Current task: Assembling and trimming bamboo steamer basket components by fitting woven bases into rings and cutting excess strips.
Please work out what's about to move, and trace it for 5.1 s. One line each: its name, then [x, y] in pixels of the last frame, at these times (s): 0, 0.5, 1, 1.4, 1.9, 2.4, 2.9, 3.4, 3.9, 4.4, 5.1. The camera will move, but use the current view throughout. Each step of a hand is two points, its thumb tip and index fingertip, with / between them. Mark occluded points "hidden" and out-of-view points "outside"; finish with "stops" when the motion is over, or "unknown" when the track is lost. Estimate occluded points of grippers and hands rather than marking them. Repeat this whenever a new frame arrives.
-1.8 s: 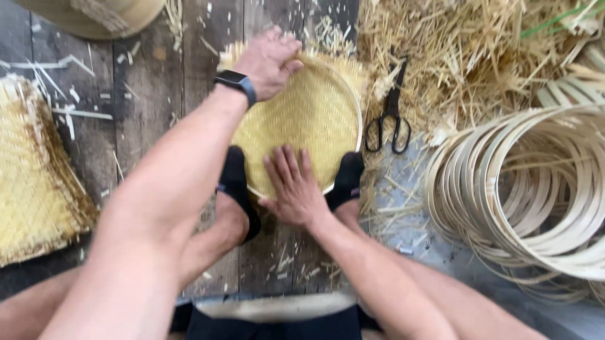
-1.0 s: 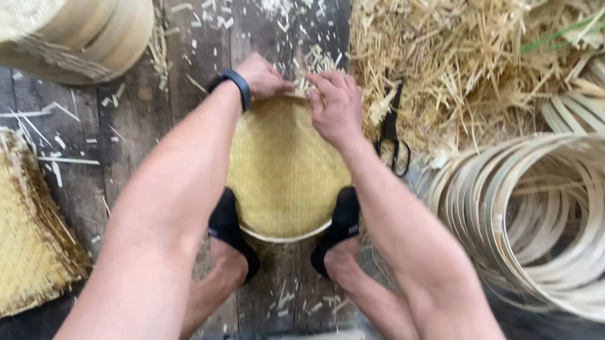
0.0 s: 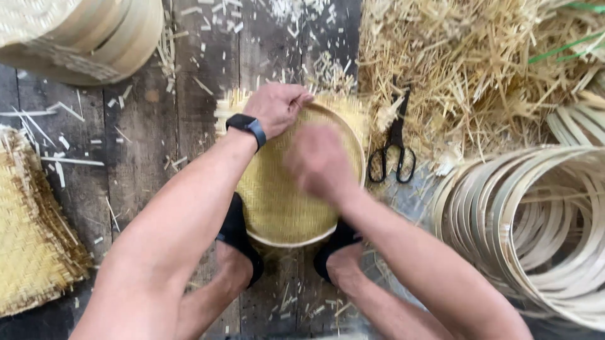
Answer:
round woven bamboo tray with rim: [293, 172] [306, 170] [294, 169] [297, 174] [294, 179] [297, 165] [305, 162] [301, 167] [301, 165] [293, 173] [304, 160]
round wooden mold: hidden hidden hidden hidden hidden hidden [305, 161] [301, 167] [301, 165] [293, 173] [305, 160]
black scissors: [395, 138] [395, 138] [395, 138] [395, 138] [395, 138] [395, 138] [395, 138] [395, 138] [395, 138] [400, 142] [386, 193]
left hand: [310, 94]/[307, 100] [312, 97]/[305, 107] [315, 94]/[302, 104] [309, 92]/[292, 109] [254, 110]/[247, 125] [206, 109]/[225, 146] [244, 147]/[242, 131] [252, 170]/[231, 168] [268, 167]/[230, 138] [327, 137]/[258, 128] [339, 120]/[328, 99]
right hand: [290, 152]/[292, 153] [258, 235]/[268, 203] [351, 117]/[348, 135] [359, 119]/[361, 130] [259, 252]/[259, 212] [386, 123]/[364, 149] [370, 159]/[371, 145] [360, 167]/[367, 172] [428, 179]/[430, 180] [395, 180]/[406, 166] [375, 212]/[393, 215]

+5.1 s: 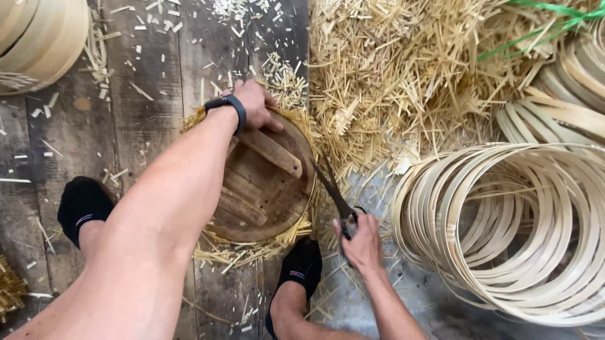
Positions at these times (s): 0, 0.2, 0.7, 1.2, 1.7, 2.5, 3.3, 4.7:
round woven bamboo tray with rim: [253, 177] [250, 181] [248, 184] [240, 190] [233, 188] [240, 198] [231, 194] [224, 202]
round wooden mold: [255, 177] [252, 181] [248, 184] [240, 190] [233, 188] [240, 198] [231, 194] [224, 202]
black scissors: [340, 203] [322, 188] [322, 160] [325, 162] [327, 165] [317, 164] [326, 169] [310, 164]
left hand: [286, 134]/[275, 112] [282, 136]/[273, 111] [291, 151]/[216, 136] [293, 176]/[234, 133] [283, 211]/[267, 149] [271, 234]/[291, 183] [270, 236]/[259, 187] [265, 235]/[249, 175]
right hand: [333, 221]/[352, 222] [318, 205]/[339, 212] [338, 190]/[351, 183] [342, 177]/[354, 184] [345, 172]/[357, 183] [332, 184]/[347, 177] [345, 181]/[358, 186] [338, 171]/[347, 184]

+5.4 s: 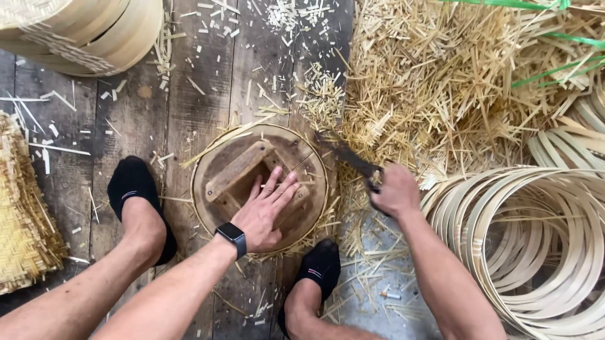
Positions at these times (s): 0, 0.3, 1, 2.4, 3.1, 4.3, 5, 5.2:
round woven bamboo tray with rim: [260, 190] [259, 187] [264, 190] [265, 199] [263, 192] [266, 193] [261, 182] [268, 131]
round wooden mold: [260, 190] [259, 187] [264, 190] [267, 201] [264, 195] [272, 185] [294, 178] [324, 208]
black scissors: [355, 161] [351, 155] [388, 155] [390, 159] [392, 206] stops
left hand: [271, 233]/[297, 182] [261, 233]/[300, 192] [297, 168]/[263, 142] [307, 152]/[304, 142] [319, 159]/[306, 153] [221, 218]/[214, 217] [228, 258]/[217, 202] [207, 184]/[207, 144]
right hand: [365, 180]/[386, 184] [368, 176]/[376, 184] [382, 191]/[412, 179] [378, 190]/[409, 179] [328, 196]/[329, 196] [328, 214]/[331, 215] [279, 186]/[285, 165] [343, 199]/[326, 176]

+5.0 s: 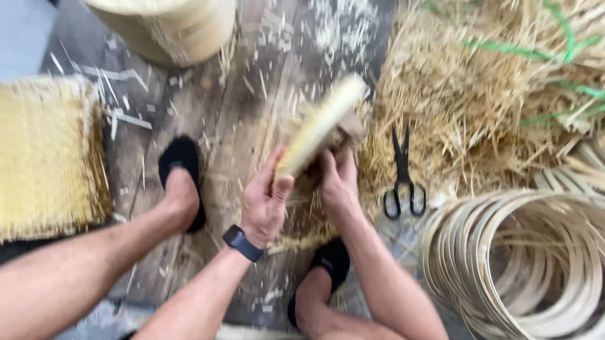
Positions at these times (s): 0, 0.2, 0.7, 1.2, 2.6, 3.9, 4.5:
round woven bamboo tray with rim: [320, 127] [322, 99] [279, 135] [322, 147] outside stops
round wooden mold: [336, 140] [354, 172] [340, 190] hidden [308, 152] stops
yellow square woven mat: [43, 159] [43, 159] [43, 159] [43, 159] [43, 159] outside outside
left hand: [288, 181]/[276, 146] [281, 122]/[274, 101] [227, 60]/[232, 80] [287, 129]/[278, 115] [136, 23]/outside [74, 155]/[72, 155] outside
right hand: [320, 147]/[323, 136] [368, 169]/[352, 154] [370, 193]/[339, 183] [351, 202]/[349, 199] [330, 227]/[332, 228] [330, 211]/[331, 216] [330, 210]/[331, 215]

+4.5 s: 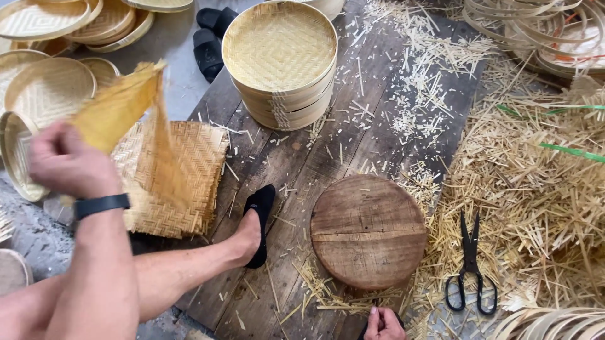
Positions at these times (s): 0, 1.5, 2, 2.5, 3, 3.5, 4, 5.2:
yellow square woven mat: [109, 111] [362, 241] [362, 241] [366, 237] [367, 235] [368, 241] [361, 242] [368, 236]
tan herringbone woven mat: [164, 156] [231, 152] stops
left hand: [155, 131]/[157, 128] [323, 223]/[315, 214] [319, 223]/[314, 211] [322, 223]/[305, 202] [334, 232]/[317, 207] [336, 237]/[313, 205] [332, 305]/[328, 305] outside
right hand: [375, 309]/[375, 315] [412, 284]/[417, 282] [416, 274]/[422, 274] [361, 273]/[373, 249] [393, 267]/[421, 265] [368, 237]/[387, 190] [367, 234]/[384, 197] outside

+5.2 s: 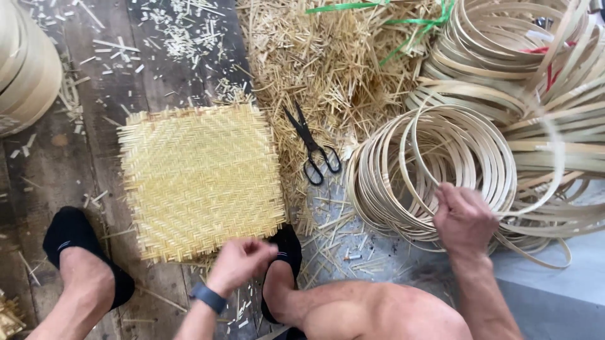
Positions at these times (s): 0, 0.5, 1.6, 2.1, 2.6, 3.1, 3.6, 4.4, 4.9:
thin bamboo ring: [487, 151] [184, 140] [215, 199] [184, 160] [199, 171] [195, 170] [197, 170] [199, 174] [205, 172]
left hand: [273, 250]/[270, 253] [45, 129]/[100, 139] [135, 156]/[139, 182] [63, 156]/[86, 173] [129, 189]/[120, 178] [131, 194]/[121, 187] [131, 197]/[126, 192] [132, 196]/[127, 190] [191, 111]/[191, 116]
right hand: [433, 192]/[437, 187] [291, 129]/[275, 99] [180, 144]/[225, 140] [272, 117]/[255, 134] [262, 157]/[258, 138] [257, 152]/[255, 137] [260, 155]/[262, 149] [259, 159]/[260, 155] [189, 245]/[181, 205]

